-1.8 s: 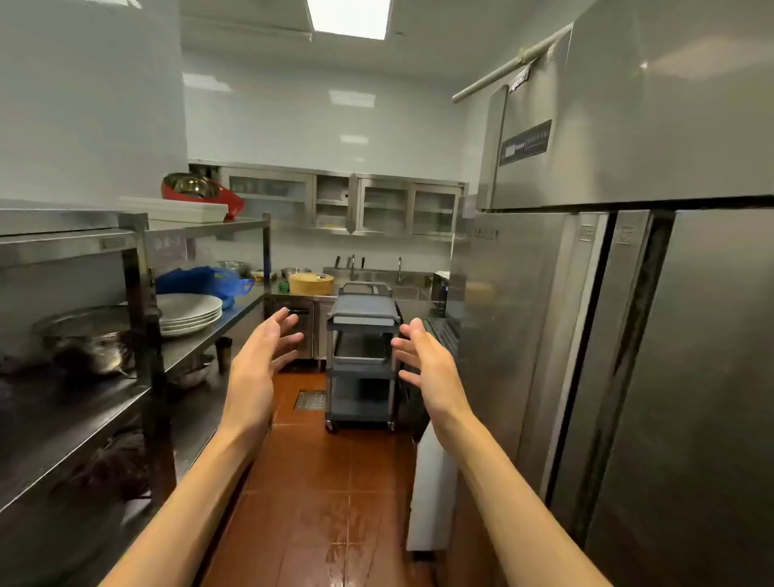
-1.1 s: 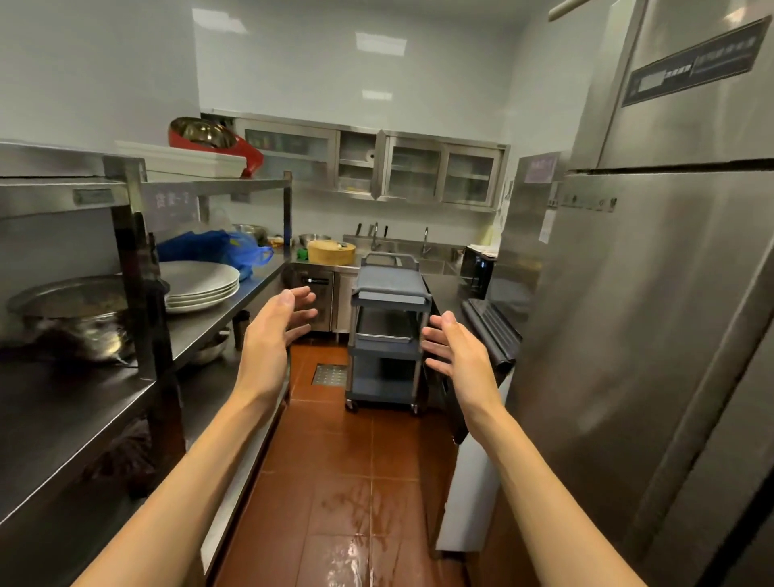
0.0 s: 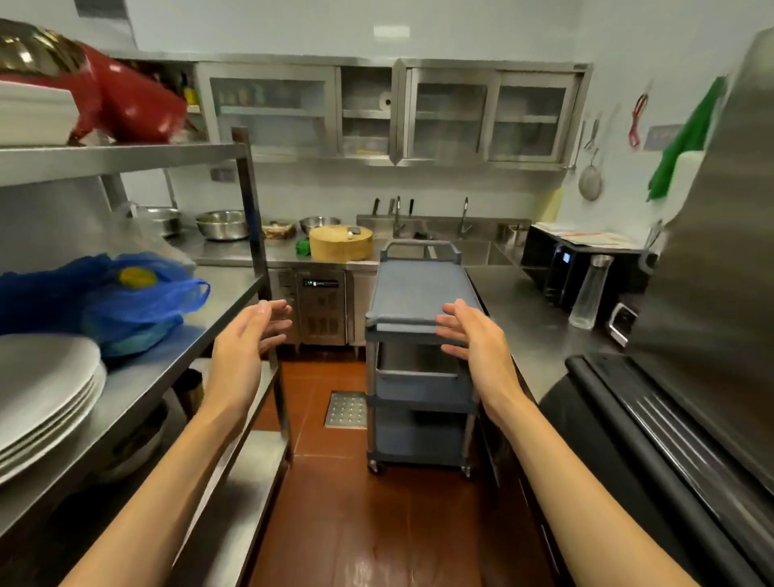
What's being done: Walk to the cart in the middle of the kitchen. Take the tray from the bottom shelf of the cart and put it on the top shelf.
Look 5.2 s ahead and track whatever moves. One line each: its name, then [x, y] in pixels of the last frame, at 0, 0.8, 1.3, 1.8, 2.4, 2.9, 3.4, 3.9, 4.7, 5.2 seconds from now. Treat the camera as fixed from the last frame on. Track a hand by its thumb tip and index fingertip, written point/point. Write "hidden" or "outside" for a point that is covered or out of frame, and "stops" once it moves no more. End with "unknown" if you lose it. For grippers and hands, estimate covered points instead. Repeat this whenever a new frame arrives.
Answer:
silver rectangular metal tray: [417, 359] [417, 359] [417, 359] [417, 359] [417, 359] [417, 359] [417, 359] [415, 346] [389, 327] [359, 296]
left hand: [264, 306]/[287, 302] [330, 221]/[339, 222] [342, 211]/[349, 216] [380, 217]/[386, 224] [393, 230]/[394, 238] [368, 259]/[363, 266] [372, 314]/[378, 316] [381, 330]/[384, 333] [371, 309]/[371, 305] [349, 282]/[351, 275]
right hand: [457, 302]/[439, 307] [405, 220]/[399, 222] [389, 217]/[387, 218] [415, 228]/[415, 228] [408, 247]/[408, 246] [363, 267]/[365, 267] [364, 338]/[372, 342] [378, 352]/[380, 355] [367, 330]/[370, 330] [343, 296]/[343, 293]

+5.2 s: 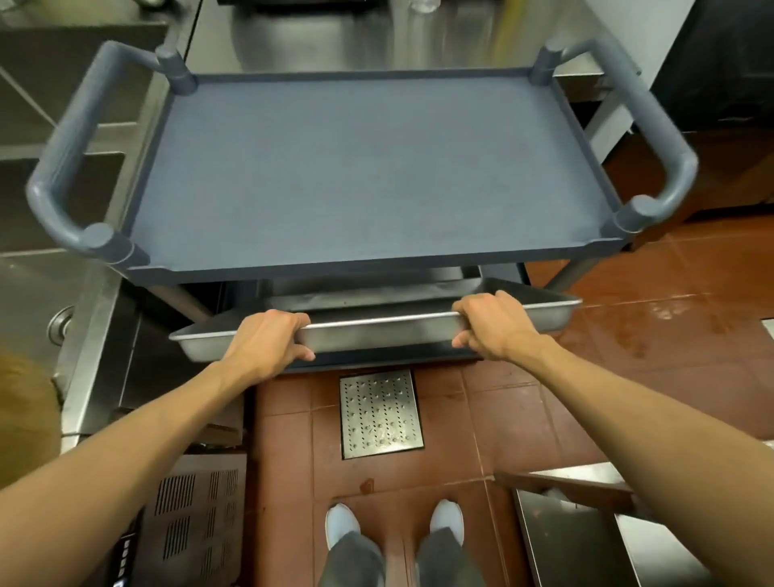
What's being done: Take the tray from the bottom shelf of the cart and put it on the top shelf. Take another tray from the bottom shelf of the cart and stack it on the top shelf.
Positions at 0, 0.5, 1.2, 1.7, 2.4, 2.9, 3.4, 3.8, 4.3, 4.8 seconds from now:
silver rectangular metal tray: [375, 317] [450, 373] outside [413, 57] [384, 134] [383, 171] stops
silver rectangular metal tray: [369, 282] [369, 282] [369, 282] [369, 282] [369, 282] [369, 282] [366, 267] [367, 268] [377, 311] [384, 365]
left hand: [314, 355]/[293, 346] [259, 343]/[200, 296] [271, 114]/[218, 65] [316, 150]/[294, 131] [310, 232]/[299, 231] [340, 333]/[338, 329] [325, 323]/[319, 312] [313, 332]/[314, 322] [321, 360]/[308, 352] [305, 416]/[279, 390]
right hand: [450, 341]/[469, 331] [570, 306]/[631, 251] [564, 97]/[617, 51] [498, 148]/[528, 128] [464, 222]/[472, 212] [424, 325]/[421, 320] [427, 320]/[419, 303] [432, 321]/[426, 310] [465, 343]/[462, 342] [503, 368]/[502, 359]

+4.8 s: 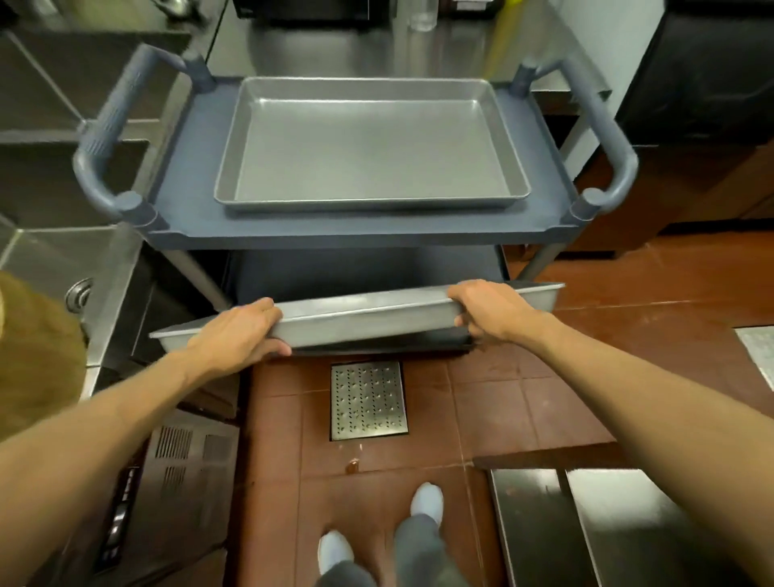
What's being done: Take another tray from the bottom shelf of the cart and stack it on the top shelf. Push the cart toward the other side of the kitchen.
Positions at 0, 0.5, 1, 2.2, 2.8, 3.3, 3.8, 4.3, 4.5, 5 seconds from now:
silver rectangular metal tray: [363, 317] [348, 246] [348, 56] [371, 129] [368, 139] [378, 153] stops
left hand: [294, 350]/[273, 329] [196, 270]/[147, 230] [150, 46]/outside [308, 176]/[298, 169] [325, 188]/[308, 188] outside/[387, 0] outside outside outside outside
right hand: [461, 319]/[459, 309] [505, 238]/[535, 221] [535, 13]/outside [467, 169]/[461, 166] [451, 177]/[465, 179] outside/[498, 24] outside outside outside outside

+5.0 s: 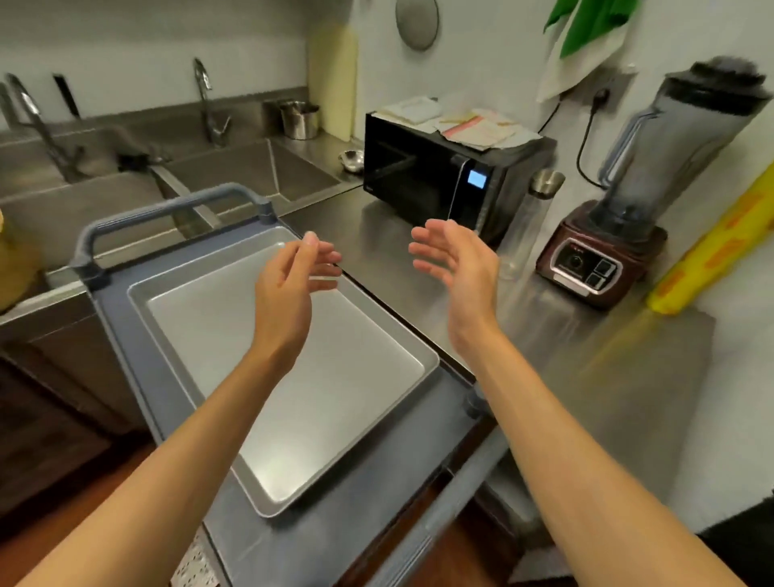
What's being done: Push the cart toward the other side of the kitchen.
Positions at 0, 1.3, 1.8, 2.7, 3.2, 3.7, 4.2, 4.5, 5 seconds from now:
left hand: [307, 238]/[332, 253] [389, 536]/outside outside outside outside outside [99, 550]/outside [24, 505]/[57, 546] outside
right hand: [449, 228]/[425, 229] [463, 448]/[490, 461] [456, 481]/[487, 490] [345, 493]/[377, 482] [338, 488]/[363, 472] [251, 452]/[283, 434] [134, 415]/[165, 395] [57, 398]/[89, 380] outside

